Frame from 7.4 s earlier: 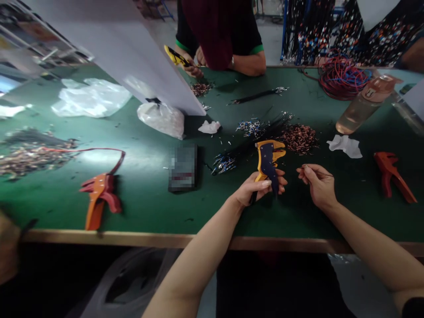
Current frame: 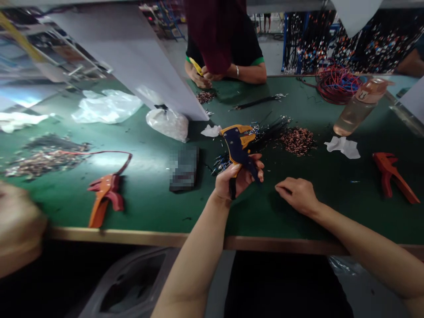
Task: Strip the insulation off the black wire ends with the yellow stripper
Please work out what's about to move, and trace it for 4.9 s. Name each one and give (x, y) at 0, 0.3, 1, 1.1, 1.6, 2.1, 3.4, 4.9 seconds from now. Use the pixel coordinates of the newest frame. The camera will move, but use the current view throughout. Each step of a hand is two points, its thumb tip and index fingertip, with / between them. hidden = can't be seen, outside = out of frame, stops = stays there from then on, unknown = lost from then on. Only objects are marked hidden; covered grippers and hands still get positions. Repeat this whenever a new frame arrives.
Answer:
yellow and navy wire stripper: (237, 150) (239, 148) (270, 163) (270, 163) (273, 170) (273, 173) (272, 174) (270, 172)
short black wire: (276, 186) (285, 156) (292, 169) (297, 166) (297, 167) stops
left hand: (240, 165)/(259, 156) (242, 167)/(262, 159) (269, 187)/(283, 175) (267, 186)/(282, 174) (267, 192)/(284, 184) (271, 197)/(284, 190) (270, 201)/(285, 190) (272, 194)/(285, 188)
right hand: (277, 187)/(275, 190) (285, 161)/(285, 167) (293, 171)/(289, 174) (298, 168)/(294, 171) (300, 168)/(294, 171) (299, 170)/(293, 175) stops

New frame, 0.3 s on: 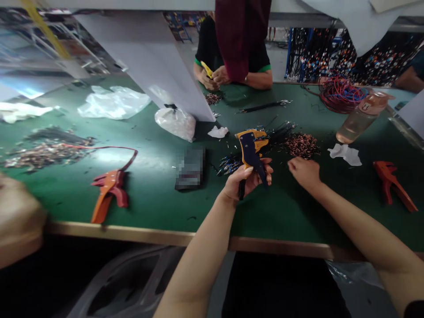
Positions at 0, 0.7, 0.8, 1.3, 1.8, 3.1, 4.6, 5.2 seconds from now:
yellow and navy wire stripper: (250, 151) (278, 167) (277, 166) (281, 174) (281, 177) (280, 178) (278, 175) (266, 163)
short black wire: (289, 161) (298, 173) (302, 171) (302, 172) (303, 174) (303, 174) (302, 175) (283, 197)
left hand: (253, 169)/(270, 162) (277, 190)/(289, 178) (276, 188)/(288, 178) (275, 195)/(289, 188) (279, 199)/(290, 193) (278, 203)/(290, 193) (280, 196)/(291, 191) (274, 184)/(287, 170)
right hand: (289, 166)/(288, 171) (298, 175)/(294, 178) (304, 172)/(299, 175) (306, 172)/(300, 176) (304, 174)/(298, 179) (305, 175)/(300, 179) (303, 174)/(298, 179) (278, 200)/(278, 203)

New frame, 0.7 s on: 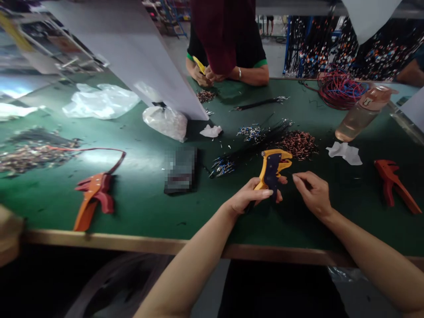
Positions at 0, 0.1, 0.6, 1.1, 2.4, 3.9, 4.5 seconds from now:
yellow and navy wire stripper: (272, 169) (271, 169) (275, 176) (275, 180) (274, 181) (272, 178) (259, 165)
short black wire: (294, 175) (299, 172) (299, 174) (299, 176) (300, 177) (298, 177) (279, 201)
left hand: (270, 195)/(284, 181) (269, 193)/(283, 180) (269, 200)/(285, 191) (273, 205)/(285, 197) (271, 209)/(286, 197) (274, 202)/(286, 195) (267, 189)/(282, 172)
right hand: (295, 177)/(290, 180) (300, 174)/(295, 177) (302, 174)/(296, 178) (301, 177)/(295, 181) (302, 177)/(296, 181) (299, 176)/(295, 181) (273, 205)/(273, 207)

